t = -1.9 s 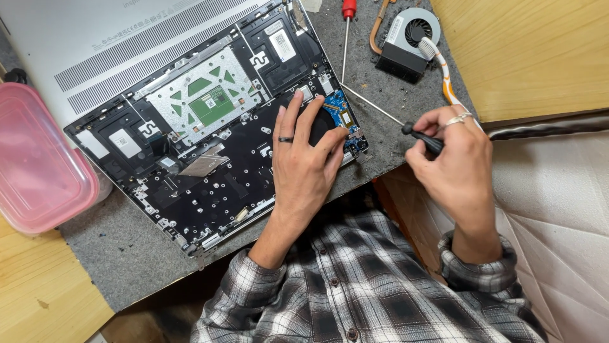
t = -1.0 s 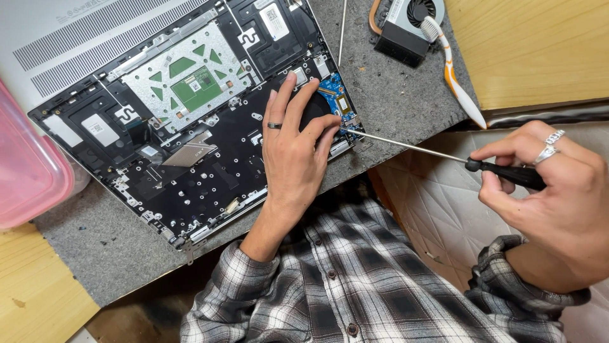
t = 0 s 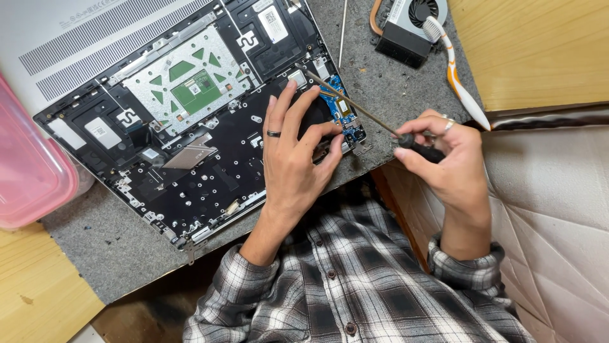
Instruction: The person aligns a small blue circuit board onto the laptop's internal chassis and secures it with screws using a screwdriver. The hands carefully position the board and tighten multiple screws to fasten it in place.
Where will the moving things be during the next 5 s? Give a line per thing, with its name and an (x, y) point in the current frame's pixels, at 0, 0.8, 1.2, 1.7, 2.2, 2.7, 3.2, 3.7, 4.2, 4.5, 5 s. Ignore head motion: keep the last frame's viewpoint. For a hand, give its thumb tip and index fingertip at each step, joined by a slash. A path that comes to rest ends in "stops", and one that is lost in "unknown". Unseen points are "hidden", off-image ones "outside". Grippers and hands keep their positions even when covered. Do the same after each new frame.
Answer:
black-handled screwdriver: (381, 124) (330, 111) (319, 112) (329, 108) (328, 108) (330, 107) (324, 105) (320, 107) (319, 103) stops
left hand: (338, 133)/(334, 132) (345, 137)/(346, 128) (331, 131)/(328, 134) (330, 128)/(329, 133) (339, 126)/(333, 128) (337, 124)/(334, 124) (334, 128)/(333, 126) (332, 126)/(330, 130) stops
right hand: (394, 150)/(398, 133) (349, 132)/(352, 126) (345, 126)/(351, 126) (351, 126)/(354, 124) (351, 127)/(355, 126) (351, 127)/(355, 125) (346, 127)/(351, 124) (346, 125)/(350, 127) (345, 125)/(349, 120) stops

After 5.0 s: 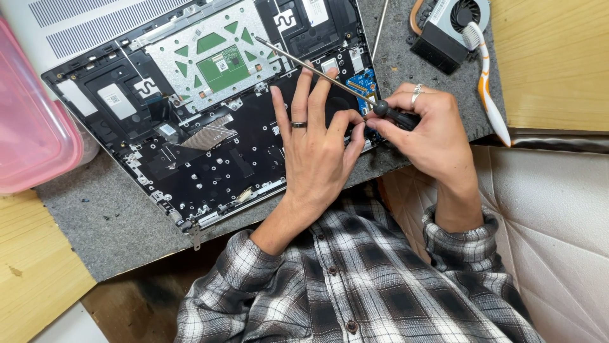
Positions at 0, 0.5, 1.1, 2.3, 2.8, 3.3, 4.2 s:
black-handled screwdriver: (346, 89) (343, 93) (343, 93) (345, 82) (343, 80) (344, 79) (443, 108)
right hand: (366, 121)/(372, 115) (370, 120)/(375, 117) (371, 119)/(372, 115) (369, 116)/(377, 110) (366, 117)/(375, 113) (366, 118)/(374, 114) (469, 140)/(481, 122)

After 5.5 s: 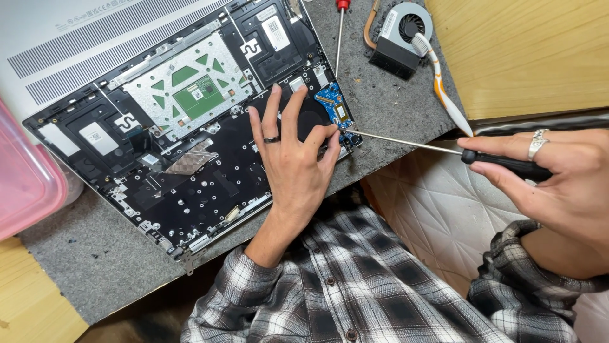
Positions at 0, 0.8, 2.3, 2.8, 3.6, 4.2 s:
black-handled screwdriver: (449, 152) (450, 152) (419, 149) (411, 131) (428, 125) (414, 137)
left hand: (337, 129)/(331, 137) (335, 131)/(331, 137) (336, 131)/(334, 133) (338, 131)/(334, 130) (379, 128)/(378, 130) (347, 149)/(356, 103)
right hand: (470, 165)/(466, 141) (473, 164)/(467, 142) (445, 163)/(432, 132) (424, 134)/(503, 139) (471, 132)/(459, 113) (424, 115)/(533, 158)

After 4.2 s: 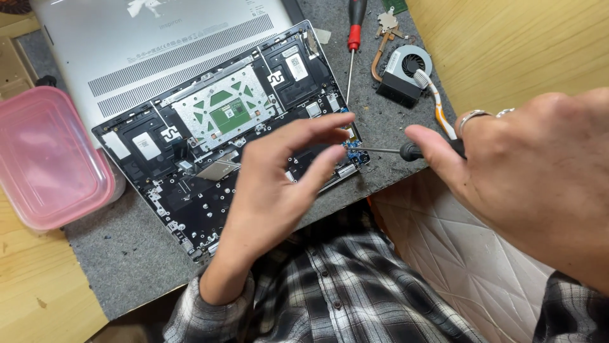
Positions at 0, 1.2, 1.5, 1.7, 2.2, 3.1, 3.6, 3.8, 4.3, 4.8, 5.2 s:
black-handled screwdriver: (405, 152) (486, 114) (492, 130) (499, 139) (454, 151) (384, 178) (388, 171) (391, 166) (369, 168) (387, 173) (397, 170)
left hand: (345, 152)/(352, 117) (434, 114)/(460, 118) (472, 135)/(498, 139) (484, 141)/(501, 138) (369, 136)/(376, 110) (355, 174)/(356, 174) (353, 173)/(355, 167) (342, 165)/(362, 161) (354, 173)/(363, 154) (354, 177)/(363, 163) (358, 174)/(362, 167)

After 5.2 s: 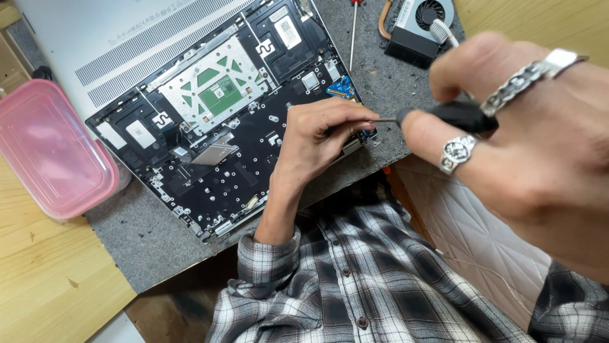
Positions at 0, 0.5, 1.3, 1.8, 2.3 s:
black-handled screwdriver: (419, 118) (398, 130) (378, 118) (386, 117) (389, 113)
left hand: (374, 126)/(379, 118) (376, 123)/(378, 119) (376, 117)/(377, 119) (383, 118)/(384, 114) (381, 115)/(385, 113)
right hand: (416, 134)/(441, 111) (428, 119)/(440, 137) (436, 106)/(440, 130) (466, 120)/(441, 130) (461, 120)/(453, 117)

